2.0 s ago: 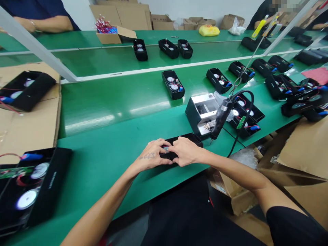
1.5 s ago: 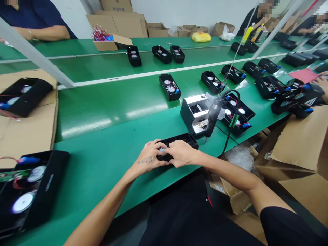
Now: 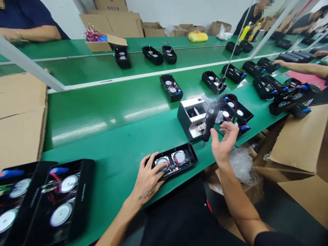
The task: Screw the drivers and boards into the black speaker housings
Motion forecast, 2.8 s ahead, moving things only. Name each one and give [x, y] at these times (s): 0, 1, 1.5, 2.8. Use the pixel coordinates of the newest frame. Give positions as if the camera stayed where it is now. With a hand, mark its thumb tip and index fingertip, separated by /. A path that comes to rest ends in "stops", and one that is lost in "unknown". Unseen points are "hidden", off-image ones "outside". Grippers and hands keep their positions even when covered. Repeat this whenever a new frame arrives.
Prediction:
black electric screwdriver: [210, 122] [218, 112] [223, 153] hidden
right hand: [209, 130]/[216, 121] [200, 117]/[205, 116] [196, 155]/[202, 147] unknown

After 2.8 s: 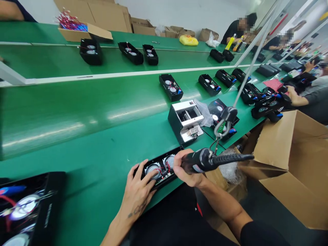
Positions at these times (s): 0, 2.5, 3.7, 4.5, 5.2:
black electric screwdriver: hidden [211, 151] [205, 117] [199, 157] [239, 122]

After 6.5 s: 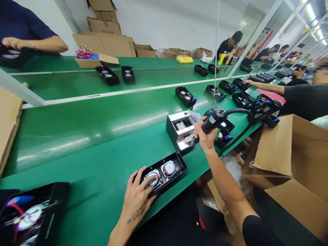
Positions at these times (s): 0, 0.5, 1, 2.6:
black electric screwdriver: [211, 122] [207, 121] [206, 153] [165, 173]
right hand: [194, 123]/[200, 120] [190, 123]/[195, 122] [183, 160]/[188, 152] [149, 184]/[157, 177]

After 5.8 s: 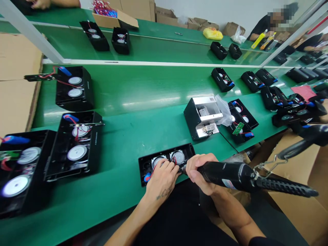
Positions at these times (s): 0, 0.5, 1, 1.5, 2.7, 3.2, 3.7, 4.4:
black speaker housing: [168, 163] [166, 163] [172, 169] [180, 172] [160, 157] [167, 103] [187, 78] [187, 78]
black speaker housing: [75, 89] [75, 89] [75, 89] [75, 89] [75, 89] [75, 89] [89, 78] [157, 150]
black electric screwdriver: hidden hidden [257, 166] [226, 126] stops
left hand: [178, 170]/[177, 174] [178, 171]/[176, 174] [165, 175]/[173, 166] [149, 141]/[152, 146] [159, 168]/[156, 170] [156, 126]/[158, 125] [124, 96]/[116, 89] [155, 167]/[159, 162]

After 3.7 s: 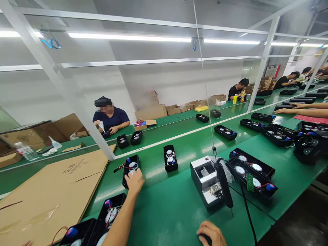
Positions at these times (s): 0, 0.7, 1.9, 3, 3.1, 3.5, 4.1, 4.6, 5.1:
black speaker housing: [132, 170] [168, 224] [189, 241] [189, 241] [189, 241] [187, 230] [185, 228] [186, 227] [187, 224]
left hand: [148, 172]/[144, 168] outside outside outside outside outside outside outside outside

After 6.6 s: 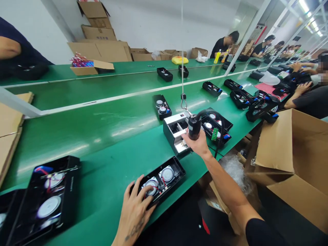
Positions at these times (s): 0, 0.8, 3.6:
black electric screwdriver: [194, 128] [198, 164] hidden
right hand: [180, 135]/[187, 134] [178, 169]/[183, 162] unknown

